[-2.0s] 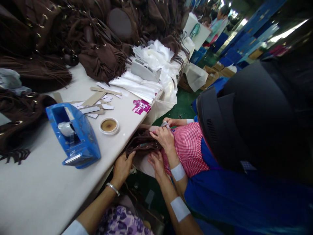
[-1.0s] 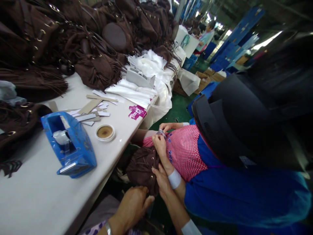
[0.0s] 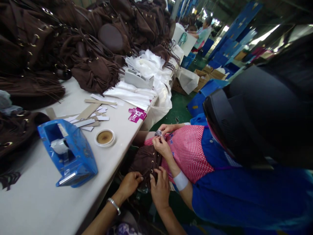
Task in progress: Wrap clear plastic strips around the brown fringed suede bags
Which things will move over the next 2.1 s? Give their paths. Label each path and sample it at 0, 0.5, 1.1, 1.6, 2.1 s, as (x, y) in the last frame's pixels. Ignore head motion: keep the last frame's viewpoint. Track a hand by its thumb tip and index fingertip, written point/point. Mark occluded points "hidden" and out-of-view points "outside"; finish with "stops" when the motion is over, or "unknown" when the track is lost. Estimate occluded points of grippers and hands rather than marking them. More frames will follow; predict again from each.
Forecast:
left hand: (144, 177)/(142, 182) (146, 174)/(143, 178) (151, 169)/(150, 173) (151, 171)/(148, 173) (147, 169)/(145, 175)
right hand: (155, 177)/(154, 170) (153, 181)/(151, 180) (166, 170)/(158, 164) (160, 169)/(155, 165) (154, 164)/(151, 163)

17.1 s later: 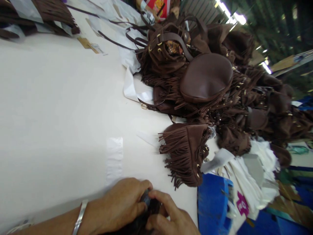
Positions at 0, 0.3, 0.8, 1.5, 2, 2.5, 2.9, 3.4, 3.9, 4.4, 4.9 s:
brown fringed suede bag: (146, 219) (146, 223) (145, 227) (155, 230) (155, 228) (156, 231) (157, 229) (159, 219) (157, 221) stops
left hand: (141, 207)/(150, 204) (143, 213)/(144, 222) (140, 209)/(145, 207) (157, 215)/(158, 229) (147, 221)/(150, 218) (152, 215)/(150, 219) (150, 210)/(146, 216) (145, 214)/(144, 214) unknown
right hand: (157, 230)/(148, 224) (159, 224)/(153, 220) (159, 223)/(152, 223) (167, 220)/(163, 223) (173, 201)/(165, 202) (172, 220)/(167, 216) (168, 217)/(166, 215) (173, 218)/(170, 209) (166, 228)/(162, 225) (168, 233)/(163, 232) (169, 226)/(165, 227)

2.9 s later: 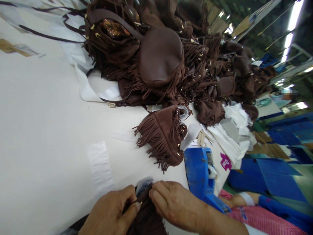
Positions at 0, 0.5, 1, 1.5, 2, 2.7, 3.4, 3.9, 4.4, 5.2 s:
brown fringed suede bag: (144, 217) (146, 207) (144, 209) (145, 210) (146, 210) (147, 221) (153, 213) (152, 214) (151, 220) (151, 205)
right hand: (154, 202)/(153, 201) (158, 201)/(155, 194) (154, 211)/(149, 210) (154, 215)/(152, 215) (156, 209)/(152, 212) (158, 205)/(151, 210) (161, 208)/(153, 209) (161, 205)/(153, 208) (163, 208)/(155, 210) (161, 215)/(161, 214)

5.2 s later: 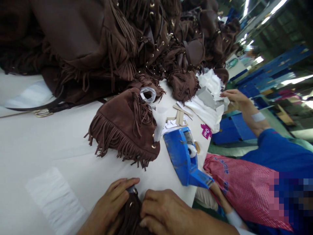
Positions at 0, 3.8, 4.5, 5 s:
brown fringed suede bag: (131, 217) outside outside outside
right hand: (142, 226)/(145, 221) outside/(78, 224) outside (138, 185)/(132, 178)

